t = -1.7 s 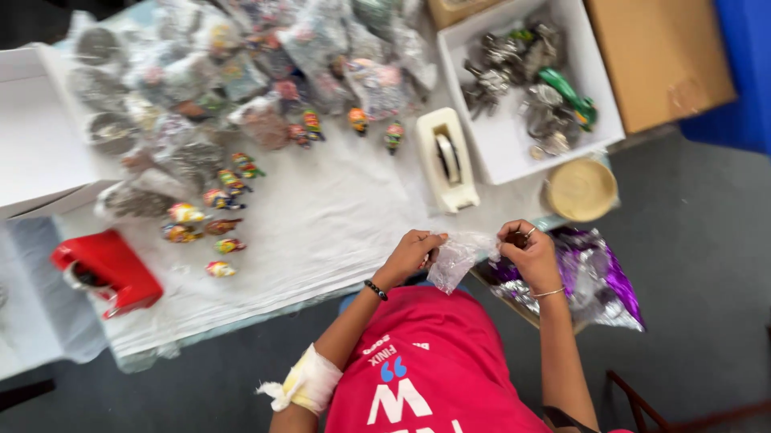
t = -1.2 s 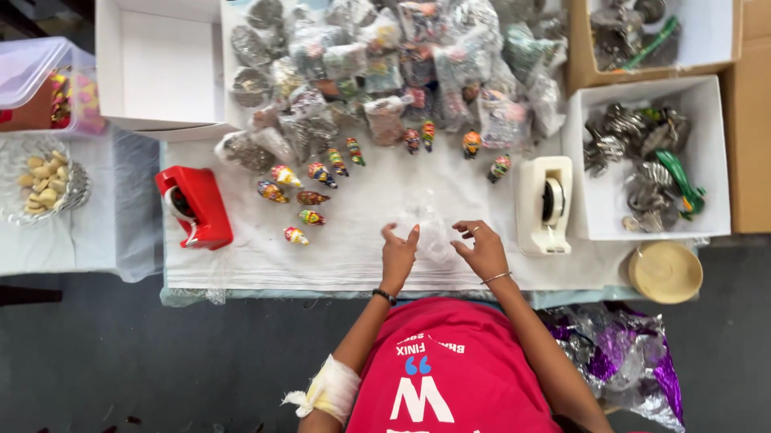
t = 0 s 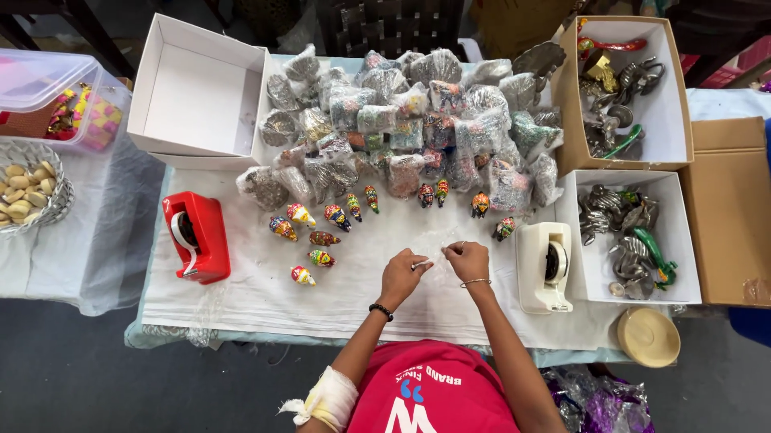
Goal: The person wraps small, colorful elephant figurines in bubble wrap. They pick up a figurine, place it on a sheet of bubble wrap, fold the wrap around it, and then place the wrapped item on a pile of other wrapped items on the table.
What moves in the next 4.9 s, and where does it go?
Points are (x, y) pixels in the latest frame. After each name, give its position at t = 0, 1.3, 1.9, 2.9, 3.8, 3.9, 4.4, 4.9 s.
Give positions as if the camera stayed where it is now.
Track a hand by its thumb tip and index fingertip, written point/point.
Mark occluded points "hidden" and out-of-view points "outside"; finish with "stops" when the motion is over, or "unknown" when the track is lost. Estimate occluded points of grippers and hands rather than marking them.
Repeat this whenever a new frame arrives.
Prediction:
bubble wrap sheet: (434, 255) (434, 283) (452, 276) (432, 275) (435, 271) (434, 270) (434, 264) (432, 264)
left hand: (431, 265)/(427, 262) (391, 304)/(413, 290) (431, 298)/(426, 263) (410, 273)/(413, 262) (409, 287)/(409, 284) (409, 278)/(408, 277) (412, 252)/(408, 255) (428, 301)/(423, 270)
right hand: (443, 250)/(448, 250) (474, 241)/(470, 232) (481, 268)/(483, 253) (431, 277)/(437, 262) (458, 296)/(456, 288) (459, 287)/(461, 281) (457, 257)/(463, 256) (446, 293)/(454, 279)

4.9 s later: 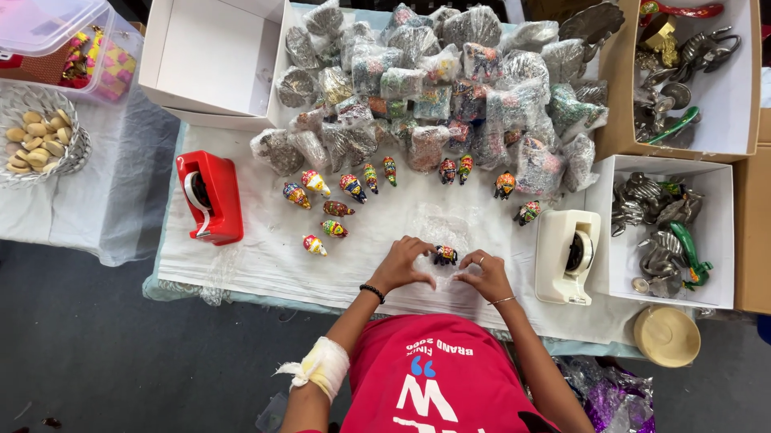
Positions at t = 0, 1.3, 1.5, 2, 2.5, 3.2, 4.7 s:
black painted elephant figurine: (445, 255) (448, 256) (451, 256) hidden hidden (438, 270) (434, 264)
left hand: (435, 285)/(433, 252) (435, 252)/(439, 246) (447, 267)/(448, 247) (436, 264)/(442, 250) (438, 268)/(444, 255) (431, 228)/(428, 224) (429, 274)/(431, 257)
right hand: (455, 277)/(465, 263) (458, 250)/(465, 243) (460, 246)/(468, 239) (450, 262)/(450, 250) (450, 273)/(450, 252) (448, 277)/(442, 264) (444, 273)/(435, 249)

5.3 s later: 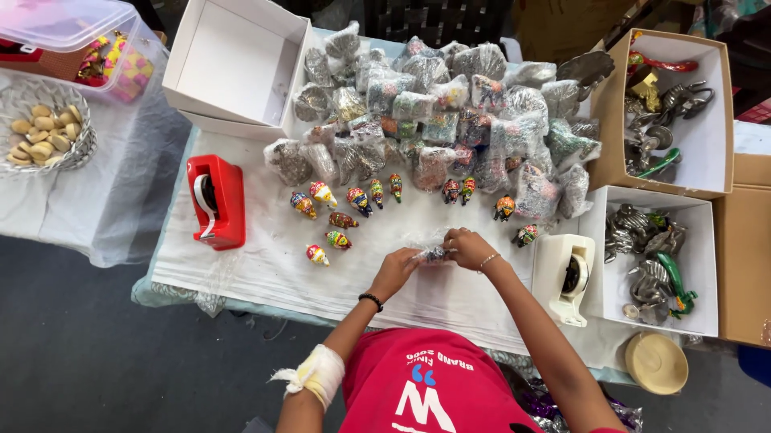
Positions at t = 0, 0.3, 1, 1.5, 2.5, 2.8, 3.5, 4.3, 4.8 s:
bubble wrap sheet: (430, 253) (433, 247) (428, 245) (435, 259) (437, 242) (451, 243) (443, 269) (435, 274) (444, 280)
black painted elephant figurine: (432, 254) (432, 248) (428, 245) (435, 261) (435, 244) (448, 245) (441, 262) (438, 270) (444, 277)
left hand: (425, 267)/(424, 253) (418, 246)/(410, 249) (411, 267)/(406, 248) (408, 260)/(409, 257) (439, 253)/(437, 227) (453, 256)/(452, 238) (444, 266)/(452, 263) (434, 261)/(442, 257) (445, 252)/(454, 261)
right hand: (447, 255)/(442, 247) (449, 237)/(452, 229) (457, 257)/(448, 241) (462, 261)/(458, 253) (468, 259)/(473, 247) (458, 248)/(462, 237) (444, 251)/(437, 244) (441, 283)/(430, 248) (464, 274)/(451, 242)

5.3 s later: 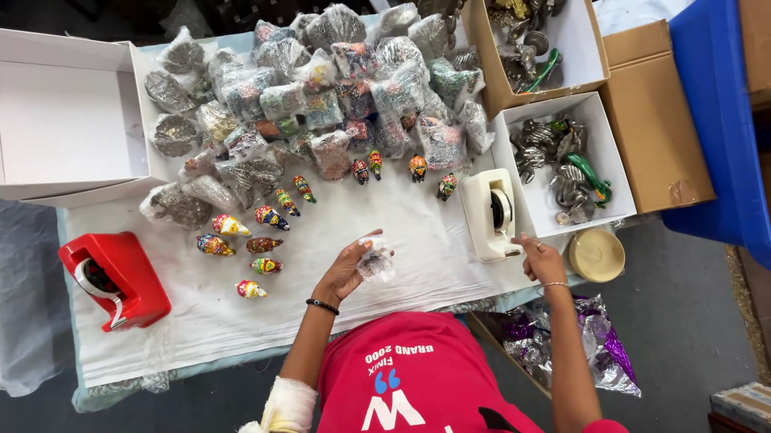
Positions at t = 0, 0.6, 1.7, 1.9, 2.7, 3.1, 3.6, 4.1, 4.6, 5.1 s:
left hand: (369, 241)/(382, 232) (367, 240)/(378, 230) (369, 239)/(374, 222) (361, 234)/(372, 224) (351, 232)/(376, 230) (367, 241)/(374, 227) (371, 243)/(378, 231) (372, 241)/(384, 234) (385, 253)/(383, 245) (377, 251)/(366, 229)
right hand: (523, 235)/(516, 238) (516, 269)/(514, 269) (379, 243)/(384, 257) (380, 247)/(404, 261) (391, 264)/(373, 265) (387, 260)/(379, 258) (381, 252)/(380, 239) (381, 238)/(377, 234) (384, 228)/(386, 241) (393, 229)/(386, 240)

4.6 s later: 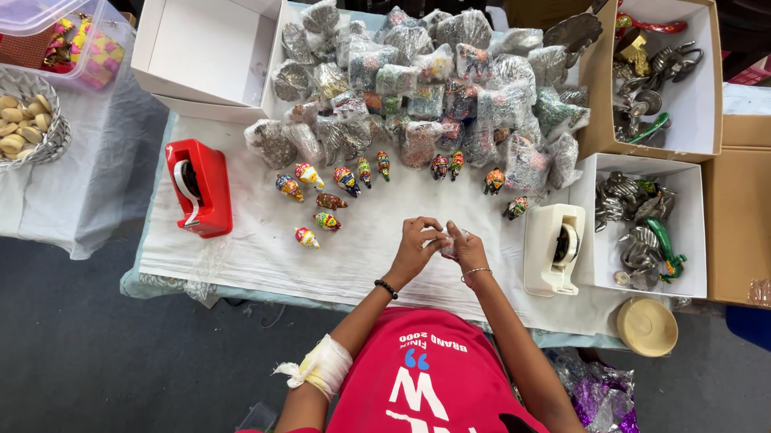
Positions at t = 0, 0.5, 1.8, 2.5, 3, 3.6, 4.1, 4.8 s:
left hand: (446, 246)/(445, 238) (440, 241)/(434, 218) (442, 247)/(443, 228) (438, 245)/(435, 228) (435, 245)/(432, 232) (438, 241)/(439, 234) (440, 243)/(444, 234) (424, 245)/(437, 219)
right hand: (451, 223)/(446, 237) (457, 228)/(444, 236) (537, 268)/(536, 259) (568, 302)/(560, 304) (525, 313)/(525, 311) (445, 242)/(449, 236) (444, 237)/(447, 229) (474, 222)/(462, 218)

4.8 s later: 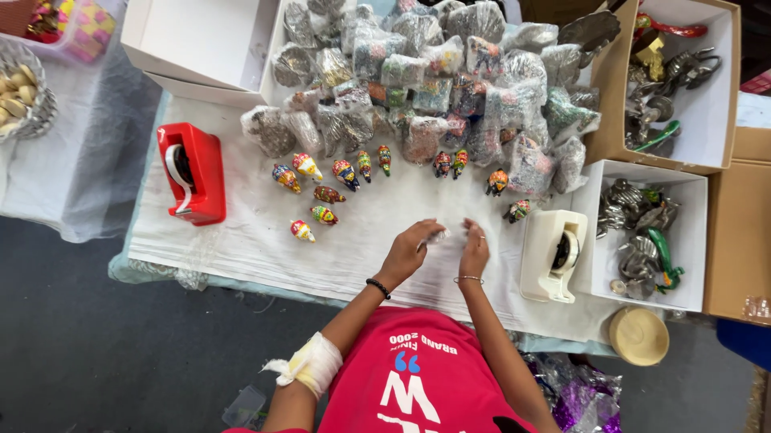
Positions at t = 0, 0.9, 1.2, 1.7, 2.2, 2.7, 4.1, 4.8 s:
bubble wrap sheet: (435, 237) (427, 187) (382, 77) hidden hidden hidden hidden hidden
black painted elephant figurine: (435, 237) (427, 187) (382, 77) hidden hidden hidden hidden hidden
bubble wrap sheet: hidden hidden hidden hidden hidden hidden (462, 272) (447, 246)
left hand: (422, 248)/(438, 222) (437, 200)/(421, 178) (394, 83)/(365, 73) (336, 95)/(322, 77) (425, 212)/(431, 191) (432, 289)/(461, 245) (442, 271)/(434, 259) (374, 234)/(350, 211)
right hand: (474, 225)/(463, 219) (460, 242)/(464, 229) (458, 241)/(464, 227) (461, 243)/(470, 228) (458, 243)/(466, 226) (480, 304)/(480, 292) (480, 278)/(485, 255) (486, 244)/(490, 240)

